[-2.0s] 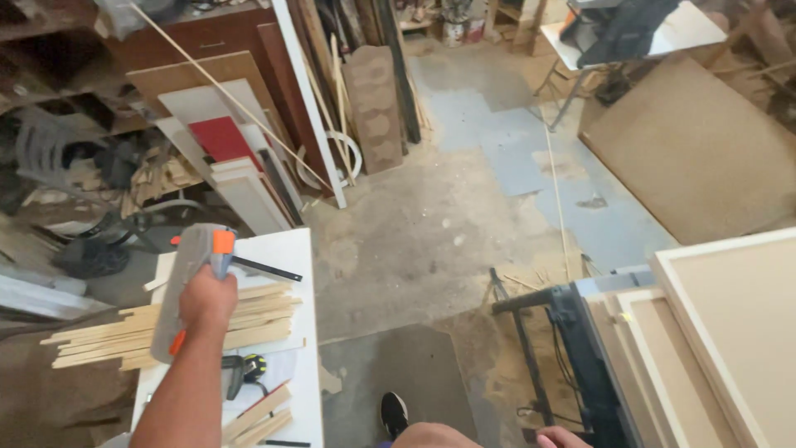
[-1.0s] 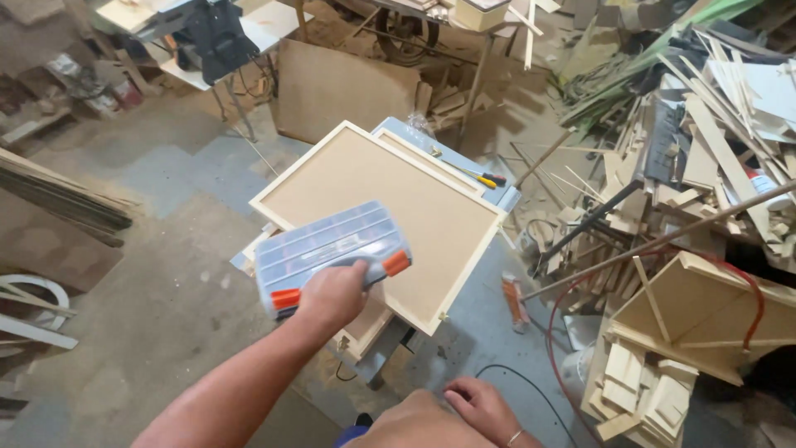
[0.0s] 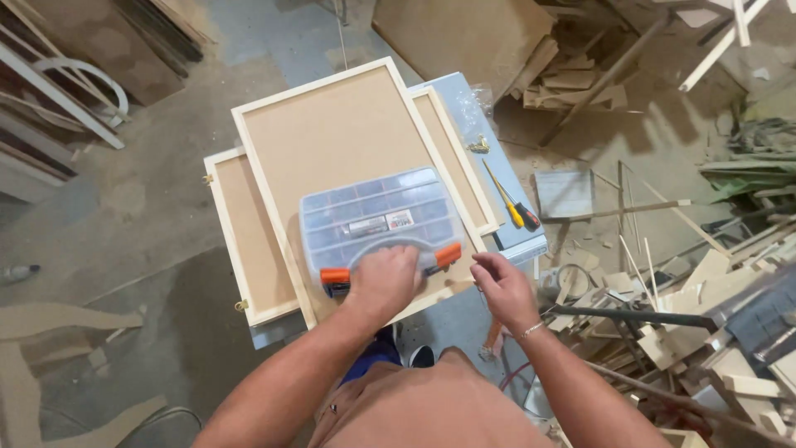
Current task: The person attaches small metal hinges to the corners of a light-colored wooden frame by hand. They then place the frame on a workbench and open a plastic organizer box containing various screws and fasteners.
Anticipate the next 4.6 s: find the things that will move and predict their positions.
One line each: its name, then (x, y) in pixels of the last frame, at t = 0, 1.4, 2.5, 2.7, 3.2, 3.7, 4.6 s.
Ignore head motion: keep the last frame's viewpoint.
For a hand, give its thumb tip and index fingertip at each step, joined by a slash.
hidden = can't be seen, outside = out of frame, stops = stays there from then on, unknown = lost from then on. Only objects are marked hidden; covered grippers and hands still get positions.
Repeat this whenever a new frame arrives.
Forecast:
plastic organizer box with clear lid and orange latches: (379, 228) (364, 207) stops
left hand: (419, 270)/(408, 266) (265, 216)/(268, 220) (336, 206)/(329, 212) (338, 211)/(334, 201) (347, 218)/(339, 201) (334, 196)/(330, 201) (407, 227)/(409, 222)
right hand: (475, 268)/(474, 255) (446, 222)/(451, 223) (443, 228)/(445, 220) (443, 222)/(442, 211) (417, 236)/(410, 217) (418, 237)/(412, 226) (430, 247)/(427, 244)

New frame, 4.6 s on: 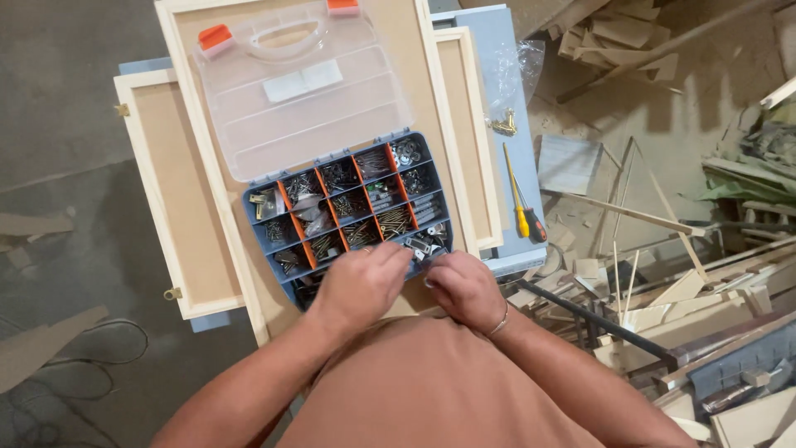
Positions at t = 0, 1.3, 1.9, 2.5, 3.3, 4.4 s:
left hand: (406, 267)/(409, 256) (383, 276)/(393, 278) (405, 264)/(416, 243) (402, 261)/(403, 254) (381, 282)/(386, 274) (384, 277)/(390, 256)
right hand: (427, 280)/(425, 276) (439, 277)/(424, 250) (434, 280)/(419, 250) (446, 268)/(430, 251) (458, 259)/(447, 238) (424, 287)/(410, 277)

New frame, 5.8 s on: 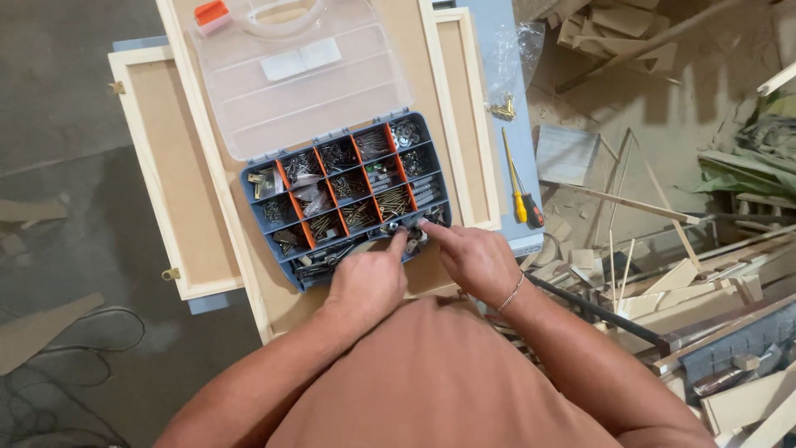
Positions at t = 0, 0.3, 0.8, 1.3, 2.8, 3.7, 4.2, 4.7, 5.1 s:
left hand: (397, 268)/(402, 234) (398, 275)/(409, 238) (400, 274)/(410, 241) (399, 276)/(406, 236) (403, 269)/(402, 234) (364, 294)/(351, 301) (335, 293)/(314, 264) (344, 305)/(335, 270) (328, 307)/(321, 274)
right hand: (445, 245)/(426, 229) (434, 244)/(420, 233) (439, 244)/(430, 223) (452, 247)/(443, 214) (445, 267)/(431, 225) (430, 226)/(423, 226) (395, 252)/(393, 250) (373, 275)/(372, 269) (375, 275)/(375, 269)

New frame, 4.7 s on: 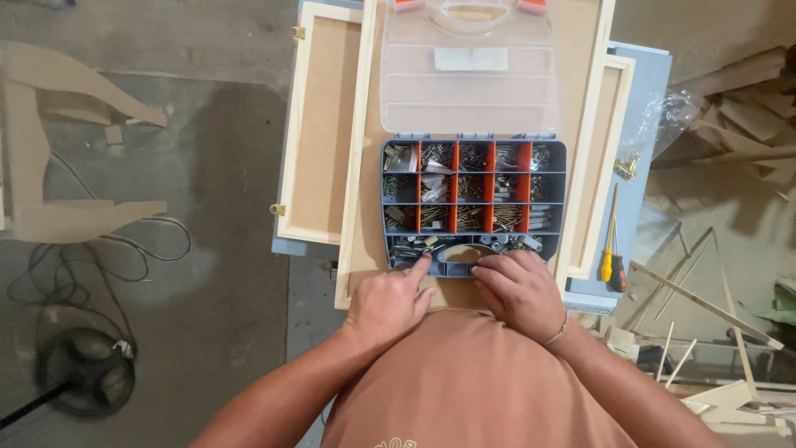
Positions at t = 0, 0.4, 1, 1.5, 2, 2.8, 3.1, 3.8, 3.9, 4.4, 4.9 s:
small dark metal fastener: hidden hidden hidden hidden hidden (422, 246) (453, 236) (471, 246) (471, 246) (475, 247) (481, 246)
left hand: (430, 296)/(430, 260) (414, 292)/(416, 259) (406, 274)/(403, 246) (397, 271)/(400, 246) (404, 277)/(398, 260) (396, 272)/(395, 269) (424, 288)/(414, 267) (419, 284)/(414, 262) (418, 284)/(415, 259) (412, 262)/(407, 263) (410, 256)/(421, 262)
right hand: (477, 277)/(476, 272) (476, 278)/(477, 273) (475, 278)/(477, 273) (476, 279)/(479, 274) (448, 281)/(449, 275) (430, 258)/(435, 255) (457, 248)/(458, 242) (474, 258)/(473, 253) (473, 258)/(474, 254) (477, 260)/(476, 257) (480, 256)/(481, 251)

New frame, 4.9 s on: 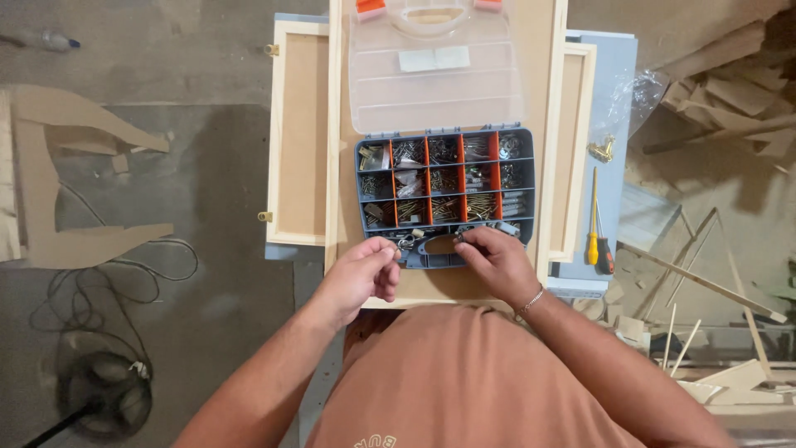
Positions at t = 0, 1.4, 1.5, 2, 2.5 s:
left hand: (389, 251)/(400, 255) (378, 240)/(377, 240) (370, 230)/(364, 227) (387, 236)/(373, 214) (383, 229)/(372, 222)
right hand: (458, 246)/(458, 242) (410, 269)/(406, 262) (415, 271)/(410, 264) (462, 254)/(462, 248) (508, 222)/(507, 219)

